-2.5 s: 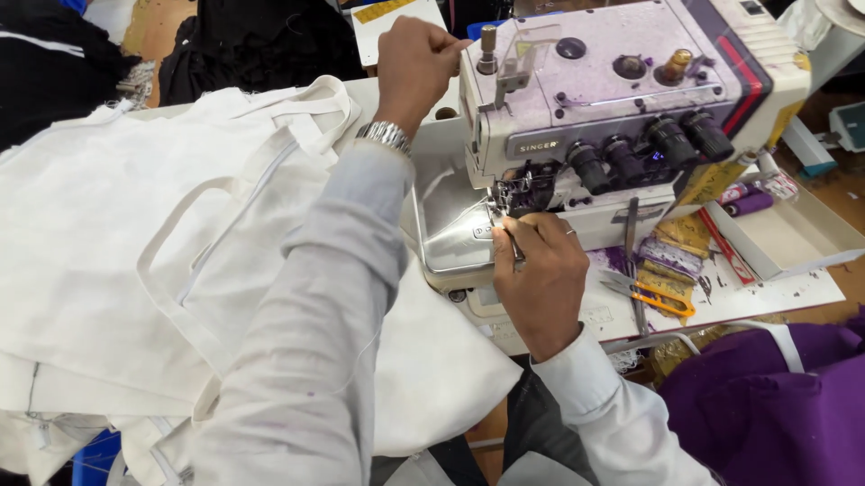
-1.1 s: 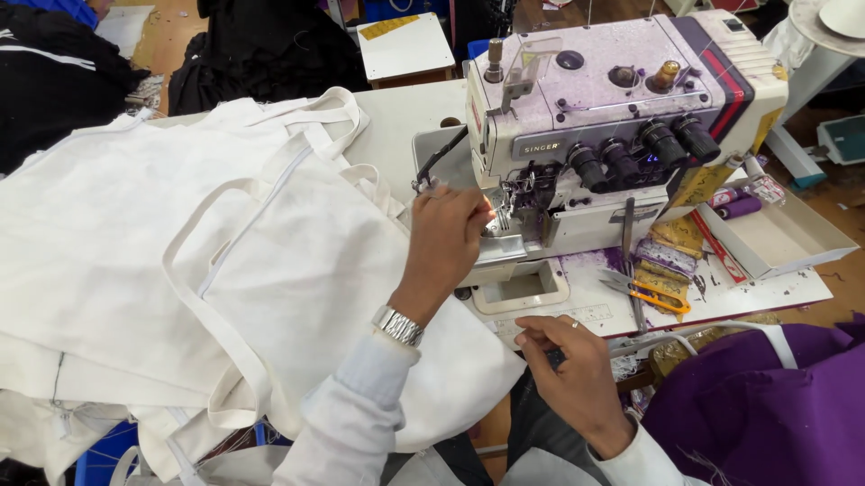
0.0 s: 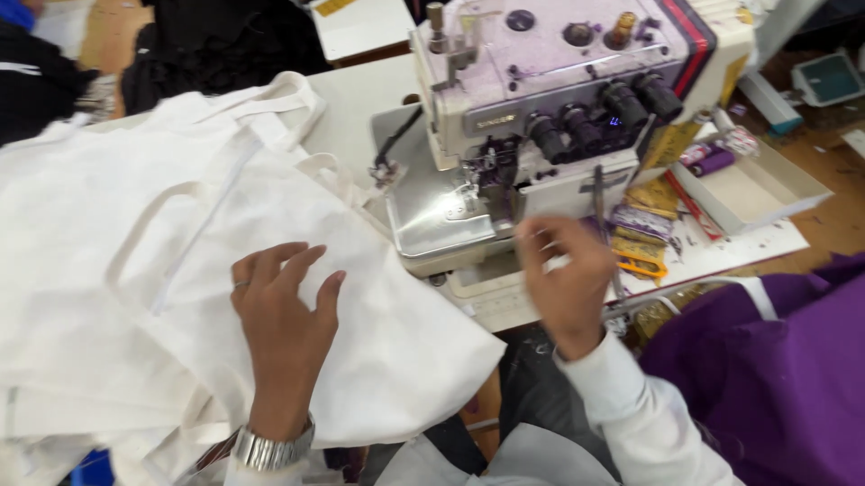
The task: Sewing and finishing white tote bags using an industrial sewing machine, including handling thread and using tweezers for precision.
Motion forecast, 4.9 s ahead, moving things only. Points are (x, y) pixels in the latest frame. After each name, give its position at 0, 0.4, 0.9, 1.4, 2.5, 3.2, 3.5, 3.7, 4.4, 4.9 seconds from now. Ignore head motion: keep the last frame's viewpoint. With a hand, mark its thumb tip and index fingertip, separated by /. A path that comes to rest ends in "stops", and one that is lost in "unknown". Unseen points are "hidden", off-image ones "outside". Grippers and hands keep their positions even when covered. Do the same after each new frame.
metal tweezers: (599, 200) (599, 199) (568, 239) (536, 205) (552, 214) (510, 285) (537, 362) (585, 352) (525, 294) (537, 281)
white sewing thread: hidden hidden hidden hidden (470, 192) (488, 252) (487, 275) (514, 351) (488, 260) (488, 245)
left hand: (342, 281)/(328, 257) (399, 279)/(388, 259) (512, 276)/(500, 236) (451, 239)/(421, 198) (460, 184)/(462, 184) (475, 396)/(473, 380) (469, 346)/(491, 325) (475, 360)/(485, 350) (465, 319)/(465, 306) (479, 270)/(476, 264)
right hand: (522, 232)/(528, 224) (620, 156)/(632, 162) (611, 220)/(605, 222) (511, 195)/(526, 185) (525, 206)/(536, 205) (489, 296)/(478, 288) (516, 364)/(512, 362) (562, 350)/(560, 345) (484, 313)/(476, 270) (494, 271)/(492, 263)

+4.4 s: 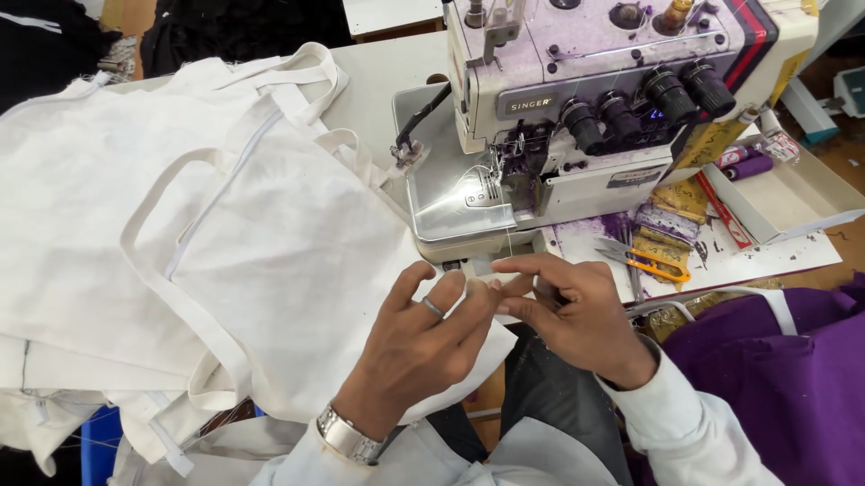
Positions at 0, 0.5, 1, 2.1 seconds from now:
metal tweezers: (547, 288) (562, 275) (532, 216) (496, 189)
white sewing thread: (510, 250) (511, 233) (490, 162) (485, 141)
left hand: (482, 311)/(483, 298) (500, 260)/(497, 254) (467, 154)/(453, 138) (483, 140)/(446, 111)
right hand: (502, 305)/(496, 259) (515, 261)/(513, 252) (516, 185)/(519, 174) (496, 147)/(499, 144)

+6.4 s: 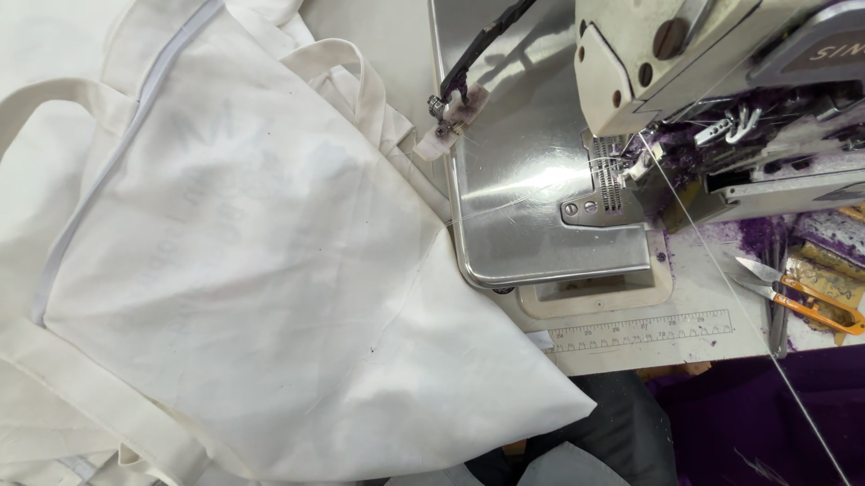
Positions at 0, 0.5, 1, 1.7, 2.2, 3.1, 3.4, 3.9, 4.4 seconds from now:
white sewing thread: hidden hidden (700, 411) (625, 480) (535, 435) outside outside (474, 431) (573, 203)

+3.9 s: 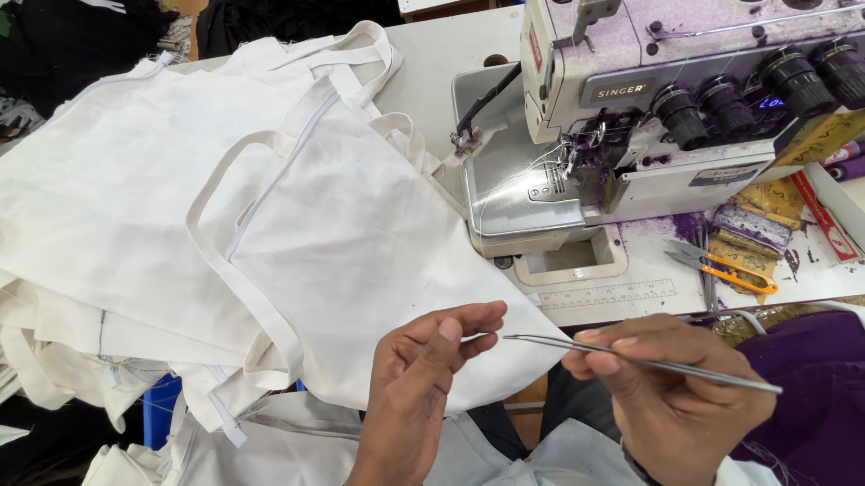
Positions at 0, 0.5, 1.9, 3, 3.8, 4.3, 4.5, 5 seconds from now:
metal tweezers: (643, 362) (703, 240) (629, 189) (627, 182) (640, 185) (628, 172) (635, 183) (634, 180)
white sewing thread: (491, 290) (537, 171) (554, 180) (551, 178) (552, 161) (556, 126) (546, 121) (538, 130)
left hand: (457, 321)/(494, 314) (484, 217)/(474, 202) (560, 129)/(526, 78) (548, 134)/(527, 75) (550, 124)/(521, 63) (539, 107)/(515, 59) (522, 107)/(493, 75) (489, 111)/(460, 87)
right hand: (604, 347)/(621, 336) (662, 221)/(679, 223) (609, 162)/(617, 177) (608, 159)/(624, 165) (616, 163)/(652, 173) (606, 164)/(631, 168) (624, 187)/(631, 184) (616, 175)/(633, 171)

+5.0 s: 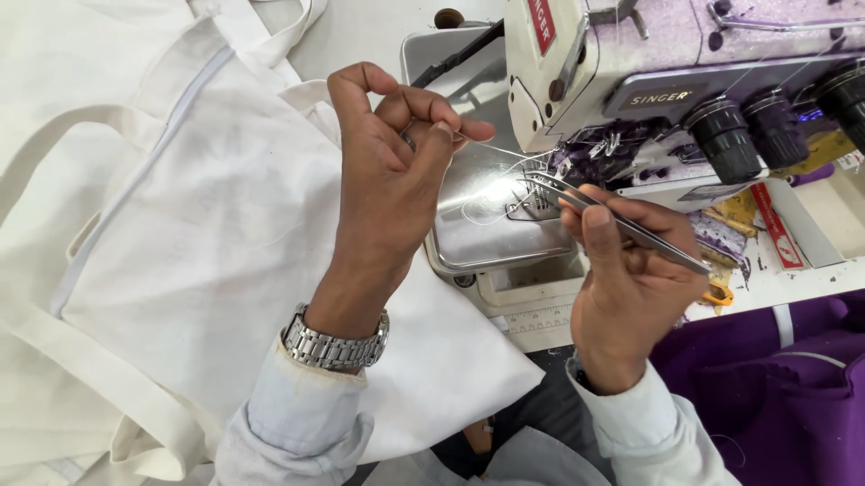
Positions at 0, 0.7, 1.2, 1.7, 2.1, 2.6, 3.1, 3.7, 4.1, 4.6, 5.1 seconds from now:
metal tweezers: (622, 223) (583, 221) (633, 229) (669, 277) (800, 282) outside (765, 225) (720, 232) stops
white zippered tote bag: (264, 263) (264, 263) (264, 263) (264, 263) (264, 263) (264, 263) (264, 263) (264, 263) (264, 263) (264, 263) (303, 319)
white sewing thread: (507, 151) (501, 188) (459, 185) (452, 198) (520, 195) (506, 208) hidden hidden hidden hidden hidden
presser foot with black swing arm: (453, 61) (453, 61) (453, 61) (453, 61) (453, 61) (453, 61) (453, 61) (518, 167) (545, 209) (538, 214) (534, 202)
left hand: (444, 123)/(406, 90) (437, 155)/(392, 107) (355, 172)/(314, 123) (282, 220)/(281, 188) (501, 229)/(491, 183) (466, 231)/(473, 214) (392, 238)/(390, 218) (480, 178)/(474, 174) (468, 50)/(465, 39) outside/(453, 6) (221, 69)/(186, 77)
right hand: (598, 211)/(617, 205) (554, 211)/(561, 201) (618, 218)/(622, 215) (648, 250)/(667, 255) (778, 275)/outside (845, 184)/outside (762, 228)/(813, 204) (440, 361)/(459, 313) (543, 315)/(558, 313) (517, 220)/(559, 256) (478, 343)/(515, 365)

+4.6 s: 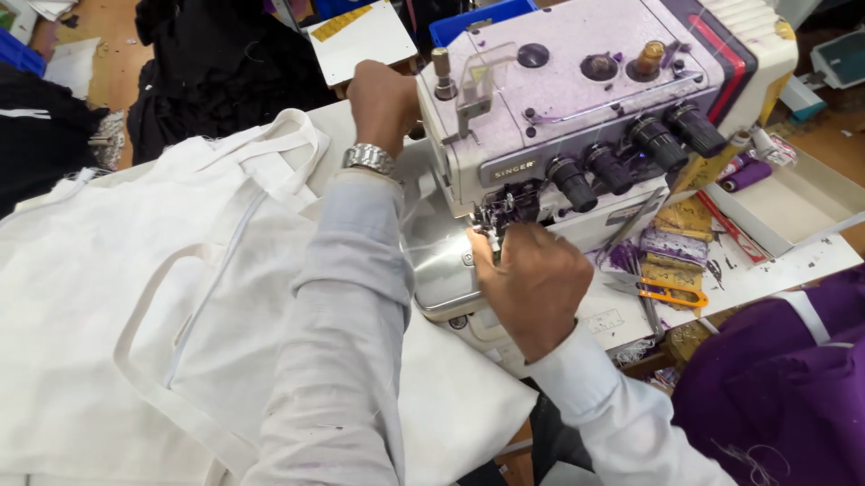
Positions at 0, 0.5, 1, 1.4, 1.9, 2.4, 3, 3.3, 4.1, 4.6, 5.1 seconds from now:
white zippered tote bag: (331, 337) (325, 343) (147, 465) outside (434, 355) (446, 361) (445, 357) (449, 354) (453, 356) (449, 348) (451, 340)
left hand: (431, 74)/(405, 96) (246, 171)/(222, 182) outside outside (452, 238)/(450, 235) (479, 258)/(473, 254) (472, 238)/(453, 235) (477, 231)/(447, 233) (478, 227)/(432, 224) (466, 212)/(427, 213) (424, 193)/(418, 195)
right hand: (470, 239)/(506, 260) (455, 339)/(488, 352) (372, 314)/(350, 302) (304, 272)/(284, 270) (492, 414)/(472, 362) (497, 368)/(493, 368) (500, 311)/(521, 344) (503, 304)/(520, 336) (507, 312)/(530, 345) (507, 299)/(524, 331) (505, 291)/(525, 326)

